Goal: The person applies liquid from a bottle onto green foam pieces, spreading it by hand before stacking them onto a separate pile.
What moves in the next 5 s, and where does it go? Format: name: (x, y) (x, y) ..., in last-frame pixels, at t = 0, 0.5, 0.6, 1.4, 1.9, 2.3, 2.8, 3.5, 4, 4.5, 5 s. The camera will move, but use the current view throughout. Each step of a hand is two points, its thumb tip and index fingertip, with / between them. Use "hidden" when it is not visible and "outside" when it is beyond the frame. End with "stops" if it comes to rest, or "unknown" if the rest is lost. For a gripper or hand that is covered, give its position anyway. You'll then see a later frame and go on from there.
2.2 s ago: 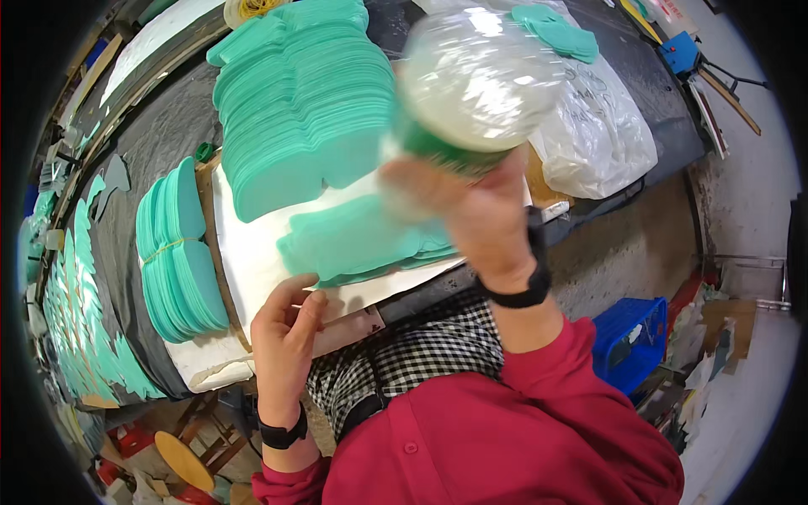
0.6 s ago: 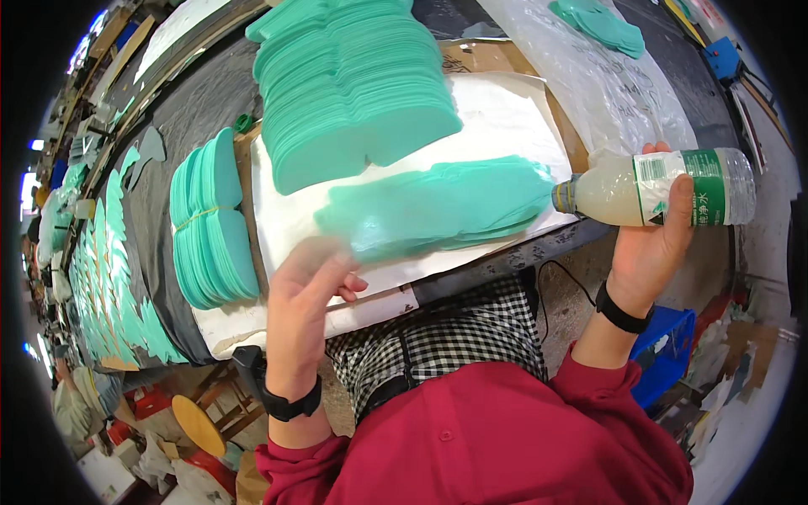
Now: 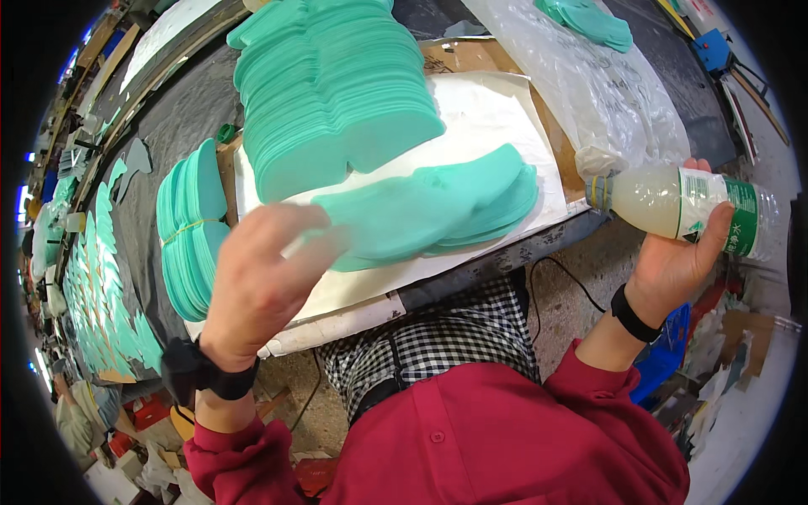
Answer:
clear plastic bottle with green label: (688, 206) (626, 131) (641, 130) (452, 111) (216, 188) (586, 120) (587, 206) (217, 173) (583, 207) (603, 190) (567, 200)
green foam piece: (423, 205) (415, 207) (451, 194) (404, 212) stops
left hand: (318, 243)/(337, 230) (361, 216)/(359, 187) (422, 202)/(399, 156) (362, 272)/(349, 250) (350, 295)/(344, 274) (359, 277)/(355, 248) (353, 277)/(353, 250) (313, 298)/(304, 280) (283, 235)/(267, 207) (283, 183)/(253, 129) (299, 172)/(265, 110)
right hand: (729, 204)/(709, 167) (624, 146)/(633, 69) (659, 126)/(656, 71) (365, 226)/(411, 107) (254, 264)/(245, 144) (552, 136)/(577, 85) (540, 219)/(603, 140) (229, 261)/(222, 151) (534, 243)/(590, 130) (560, 212)/(608, 131) (494, 251)/(544, 140)

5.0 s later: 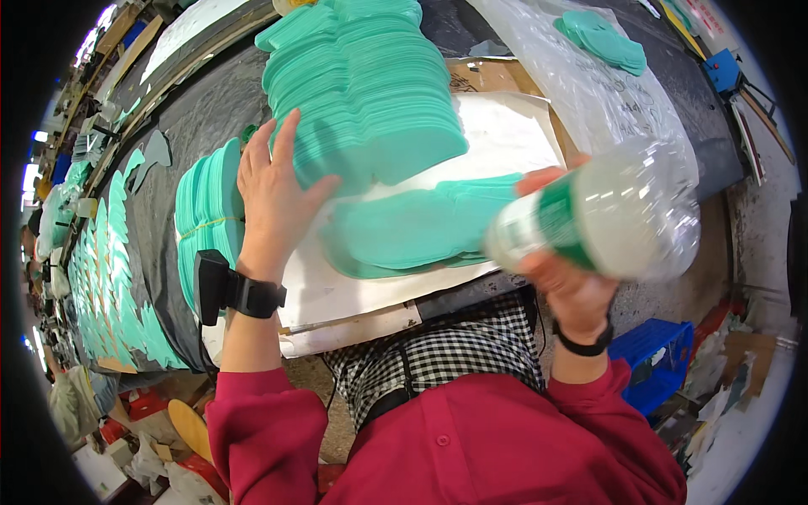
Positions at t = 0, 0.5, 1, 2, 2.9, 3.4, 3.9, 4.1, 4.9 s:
clear plastic bottle with green label: (587, 221) (385, 113) (620, 174) (487, 133) (468, 229) (646, 202) (411, 194) (235, 390) (663, 229)
green foam piece: (372, 160) (367, 159) (361, 158) (399, 229) (339, 245) (339, 245) (339, 245) (339, 245) (461, 215)
left hand: (324, 178)/(294, 114) (313, 170)/(287, 108) (302, 168)/(291, 98) (384, 258)/(400, 240) (328, 308)/(343, 276) (323, 297)/(334, 270) (303, 318)/(301, 291) (249, 338)/(232, 311) (348, 280)/(352, 258)
right hand: (520, 265)/(567, 164) (354, 193)/(390, 95) (646, 166)/(634, 134) (446, 188)/(485, 106) (394, 280)/(396, 195) (629, 192)/(662, 160) (350, 264)/(363, 165) (259, 371)/(221, 294) (666, 229)/(677, 203)

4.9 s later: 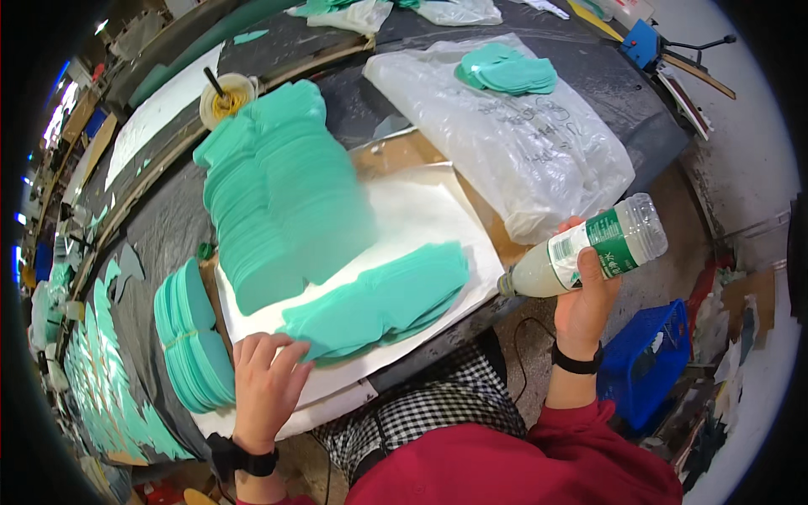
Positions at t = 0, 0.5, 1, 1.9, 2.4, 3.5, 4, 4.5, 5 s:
clear plastic bottle with green label: (587, 250) (607, 240) (514, 243) (506, 213) (254, 296) (280, 257) (309, 249) (202, 298) (510, 255)
green foam piece: (376, 300) (354, 267) (362, 306) (373, 297) stops
left hand: (305, 367)/(302, 350) (255, 288)/(243, 283) (293, 322)/(284, 317) (278, 351)/(259, 325) (262, 384)/(238, 360) (249, 390)/(226, 366) (168, 346)/(146, 322) (217, 295)/(208, 269) (267, 289)/(226, 230)
right hand: (586, 251)/(599, 216) (628, 232)/(623, 206) (485, 256)/(518, 191) (477, 222)/(509, 170) (248, 376)/(237, 284) (262, 325)/(263, 246) (289, 271)/(292, 205) (223, 367)/(214, 281) (471, 287)/(513, 200)

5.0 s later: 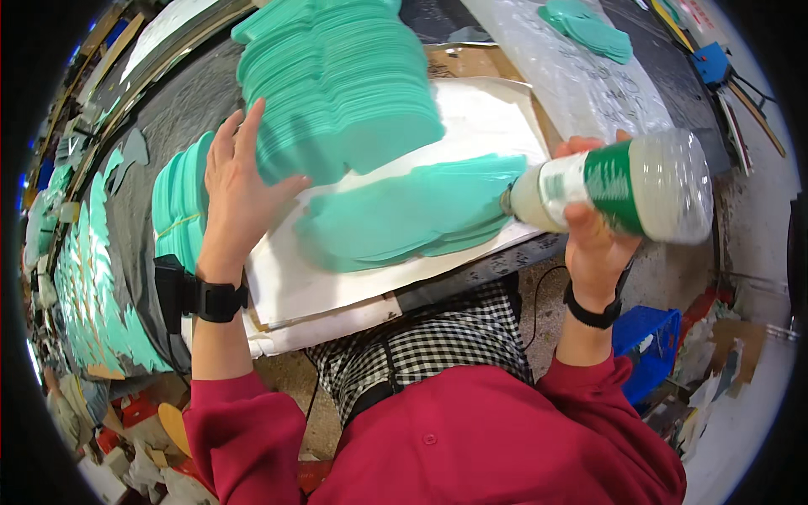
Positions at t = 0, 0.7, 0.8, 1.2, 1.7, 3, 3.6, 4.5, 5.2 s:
clear plastic bottle with green label: (606, 187) (626, 162) (634, 176) (657, 201) (665, 196) (406, 129) (613, 194) (431, 230) (595, 209)
green foam piece: (351, 151) (344, 141) (339, 142) (307, 118) (397, 207) (419, 213) stops
left hand: (293, 177)/(261, 102) (283, 165)/(262, 97) (281, 167)/(263, 99) (253, 157)/(198, 88) (369, 270)/(298, 178) (353, 291)/(358, 253) (320, 280)/(312, 253) (282, 294)/(277, 263) (316, 283)/(322, 268)
right hand: (566, 206)/(613, 135) (609, 159)/(632, 130) (630, 169)/(646, 143) (687, 199)/(677, 171) (715, 221)/(695, 152) (358, 208)/(399, 92) (578, 193)/(635, 143) (367, 284)/(391, 154) (549, 211)/(617, 145)

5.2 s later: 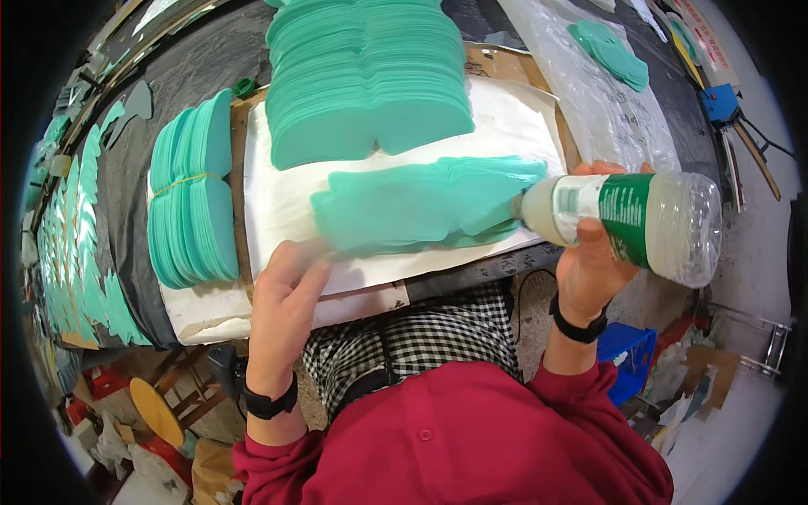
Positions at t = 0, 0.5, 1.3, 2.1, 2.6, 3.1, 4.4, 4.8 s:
clear plastic bottle with green label: (619, 220) (442, 264) (556, 257) (364, 122) (643, 192) (667, 220) (647, 177) (491, 92)
green foam piece: (427, 202) (427, 202) (427, 202) (479, 179) (432, 197) (410, 190) (419, 197) (401, 202)
left hand: (324, 262)/(330, 247) (317, 265)/(333, 257) (306, 256)/(325, 243) (311, 234)/(323, 247) (328, 203)/(332, 212) (314, 237)/(343, 223) (384, 228)/(357, 143) (333, 278)/(284, 234)
right hand: (582, 215)/(641, 167) (344, 333)/(399, 147) (440, 308)/(499, 175) (354, 223)/(445, 77) (653, 186)/(656, 167) (701, 222)/(689, 197) (651, 185)/(654, 136) (478, 214)/(458, 77)

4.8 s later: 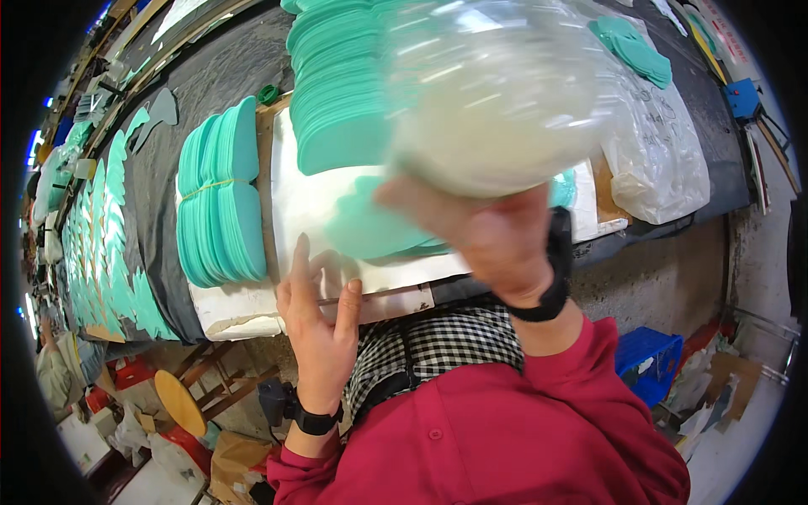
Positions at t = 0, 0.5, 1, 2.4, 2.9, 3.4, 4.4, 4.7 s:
clear plastic bottle with green label: (492, 101) (646, 154) (421, 121) (407, 98) (465, 67) (597, 124) (567, 72) (532, 56)
left hand: (354, 283)/(306, 242) (351, 243)/(337, 212) (328, 249)/(289, 201) (263, 224)/(302, 202) (261, 223)/(299, 200) (259, 226)/(297, 202) (270, 230)/(304, 205) (281, 231)/(303, 207)
right hand: (481, 228)/(461, 87) (622, 149)/(645, 116) (339, 236)/(382, 111) (341, 180)/(360, 83) (408, 107)/(442, 42) (508, 186)/(552, 94) (519, 73)/(542, 50) (475, 62)/(519, 16)

